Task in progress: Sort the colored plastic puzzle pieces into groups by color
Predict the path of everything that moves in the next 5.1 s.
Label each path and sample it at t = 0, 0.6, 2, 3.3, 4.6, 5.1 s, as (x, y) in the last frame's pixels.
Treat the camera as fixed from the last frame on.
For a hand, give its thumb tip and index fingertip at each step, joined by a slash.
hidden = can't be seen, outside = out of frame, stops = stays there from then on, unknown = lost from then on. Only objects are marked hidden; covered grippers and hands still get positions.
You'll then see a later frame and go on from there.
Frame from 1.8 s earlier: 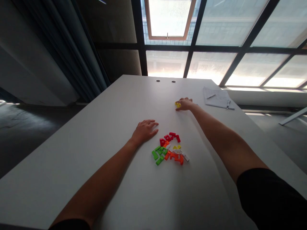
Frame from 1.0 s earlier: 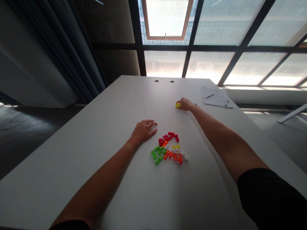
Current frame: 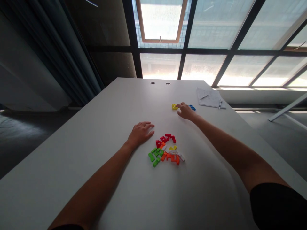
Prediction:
yellow puzzle piece: (173, 148) (173, 148) (173, 110) stops
red puzzle piece: (174, 139) (174, 139) (174, 139) (174, 139) (160, 109) (157, 106)
right hand: (178, 113)/(175, 108) (176, 148)/(172, 149) (176, 112)/(174, 111) (173, 139)/(171, 138) (161, 114)/(159, 112) (164, 115)/(159, 111)

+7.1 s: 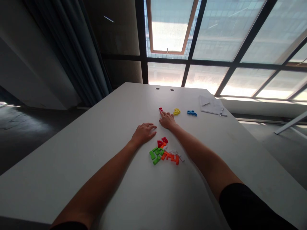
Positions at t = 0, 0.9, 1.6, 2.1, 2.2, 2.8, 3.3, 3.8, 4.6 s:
red puzzle piece: (165, 141) (165, 141) (165, 141) (164, 140) (164, 136) (167, 119) (165, 110) (163, 111) (162, 110)
right hand: (160, 118)/(159, 112) (164, 112)/(161, 111) (166, 116)/(162, 114) (165, 139)/(162, 139) (165, 137)/(162, 137) (168, 119)/(166, 118) (169, 114)/(164, 111) (165, 113)/(162, 109) (165, 119)/(162, 116)

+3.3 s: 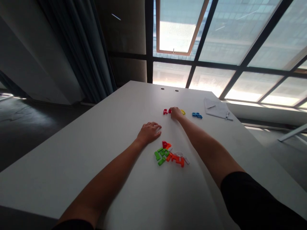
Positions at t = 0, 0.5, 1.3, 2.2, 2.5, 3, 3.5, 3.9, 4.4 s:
red puzzle piece: (165, 144) (165, 144) (165, 144) (171, 126) (170, 118) (167, 115) stops
right hand: (173, 115)/(169, 112) (169, 114)/(166, 110) (170, 120)/(166, 117) (175, 129)/(168, 126) (172, 120)/(167, 117) (170, 117)/(167, 115) (171, 119)/(168, 114) (175, 134)/(171, 133) (175, 142)/(168, 146)

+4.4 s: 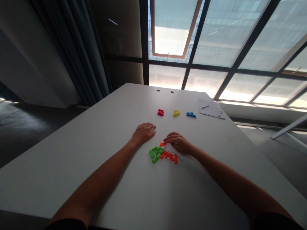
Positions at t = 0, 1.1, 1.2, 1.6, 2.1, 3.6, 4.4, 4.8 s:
orange puzzle piece: (163, 144) (174, 129) (174, 129) (175, 131) (176, 131) (179, 125) (177, 123) (177, 123)
right hand: (169, 141)/(163, 144) (178, 133)/(174, 129) (179, 132)/(175, 127) (178, 132)/(174, 132) (179, 132)/(175, 131) (181, 127)/(178, 126) (181, 151)/(181, 150) (175, 164)/(173, 162)

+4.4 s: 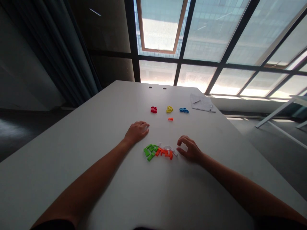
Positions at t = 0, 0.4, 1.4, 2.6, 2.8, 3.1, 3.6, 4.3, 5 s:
orange puzzle piece: (171, 155) (170, 157) (174, 121) stops
orange puzzle piece: (164, 152) (164, 152) (164, 152) (164, 152) (164, 152) (163, 152) (166, 145) (170, 126) (170, 127)
right hand: (176, 147)/(176, 146) (170, 160)/(168, 158) (174, 122)/(174, 116) (169, 138)/(167, 138) (167, 155)/(165, 153) (164, 156)/(164, 156) (169, 145)/(166, 145) (173, 127)/(168, 126) (171, 128)/(170, 127)

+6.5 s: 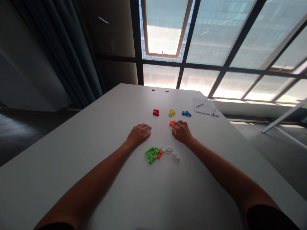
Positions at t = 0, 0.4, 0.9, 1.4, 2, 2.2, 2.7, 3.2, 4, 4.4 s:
orange puzzle piece: (160, 155) (160, 155) (160, 155) (160, 155) (160, 155) (159, 154) (174, 133) (176, 129) (174, 125) (174, 125)
right hand: (173, 129)/(171, 127) (174, 130)/(172, 125) (174, 129)/(171, 124) (175, 129)/(175, 120) (168, 148)/(164, 148) (162, 155)/(157, 154) (175, 135)/(174, 134) (176, 130)/(175, 131) stops

